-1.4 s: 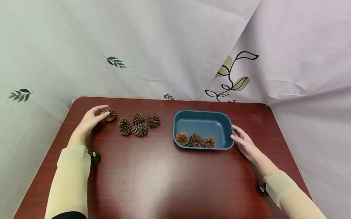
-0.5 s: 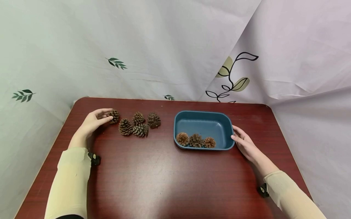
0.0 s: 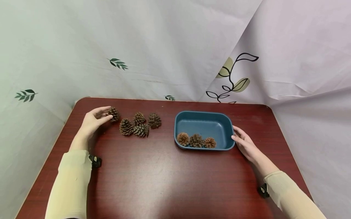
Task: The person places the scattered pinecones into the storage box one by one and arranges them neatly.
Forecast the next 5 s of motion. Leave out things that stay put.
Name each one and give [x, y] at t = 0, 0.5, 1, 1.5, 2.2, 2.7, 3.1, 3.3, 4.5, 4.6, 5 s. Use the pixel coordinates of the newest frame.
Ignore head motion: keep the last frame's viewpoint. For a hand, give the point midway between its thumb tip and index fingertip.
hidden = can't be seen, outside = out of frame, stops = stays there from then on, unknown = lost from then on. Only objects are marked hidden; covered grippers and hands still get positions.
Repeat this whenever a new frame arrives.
brown pinecone: [113, 114] [116, 110] [128, 110] [140, 111] [161, 112] [178, 116] [188, 119] [192, 119] [216, 127] [218, 128] [223, 133]
left hand: [106, 111] [110, 107] [123, 106] [136, 107] [158, 109] [175, 113] [186, 116] [190, 117] [217, 127] [219, 128] [225, 133]

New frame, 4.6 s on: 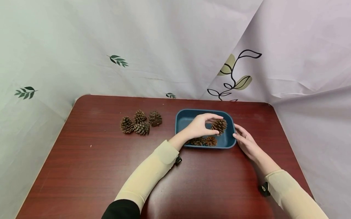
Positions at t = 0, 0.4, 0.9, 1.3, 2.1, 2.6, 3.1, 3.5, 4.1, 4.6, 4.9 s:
brown pinecone: [219, 127] [225, 132] [226, 136] [225, 139] [226, 140] [225, 138] [225, 138] [225, 139] stops
left hand: [220, 126] [226, 132] [228, 136] [227, 140] [229, 141] [229, 140] [228, 141] [229, 139] [218, 130] [198, 123] [186, 119]

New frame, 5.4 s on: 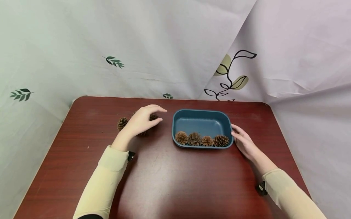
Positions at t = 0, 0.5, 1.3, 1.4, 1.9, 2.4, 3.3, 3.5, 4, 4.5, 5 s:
brown pinecone: [122, 124] [122, 124] [122, 124] [122, 124] [124, 126] [124, 126] [124, 124] [128, 123] [139, 121] [156, 119] [170, 118]
left hand: [161, 116] [139, 114] [121, 118] [120, 119] [120, 120] [120, 121] [118, 119] [122, 119] [136, 117] [154, 115] [169, 113]

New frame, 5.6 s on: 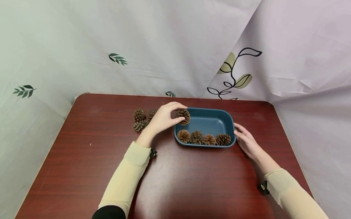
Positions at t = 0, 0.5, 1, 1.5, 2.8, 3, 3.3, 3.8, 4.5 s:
left hand: [184, 113] [186, 118] [186, 121] [185, 122] [179, 121] [174, 121] [166, 121] [150, 123] [138, 125]

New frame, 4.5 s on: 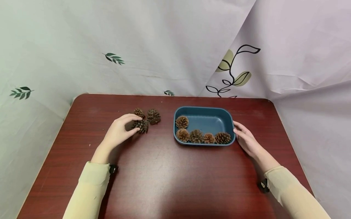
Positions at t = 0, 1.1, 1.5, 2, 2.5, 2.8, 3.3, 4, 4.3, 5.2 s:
gray-brown pinecone: [141, 127] [140, 126] [140, 126] [142, 126] [145, 125] [148, 125] [156, 120] [177, 113] [184, 113] [196, 115]
left hand: [137, 124] [136, 125] [135, 125] [136, 125] [141, 124] [145, 124] [154, 120] [175, 113] [184, 112] [197, 115]

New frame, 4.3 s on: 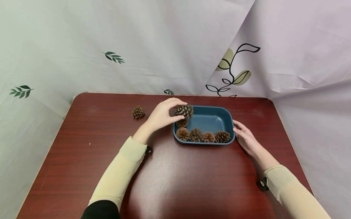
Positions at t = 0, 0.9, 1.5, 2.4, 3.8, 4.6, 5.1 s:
gray-brown pinecone: [184, 112] [196, 114] [196, 119] [194, 121] stops
left hand: [184, 111] [196, 114] [197, 120] [196, 123] [197, 123] [184, 115] [171, 113]

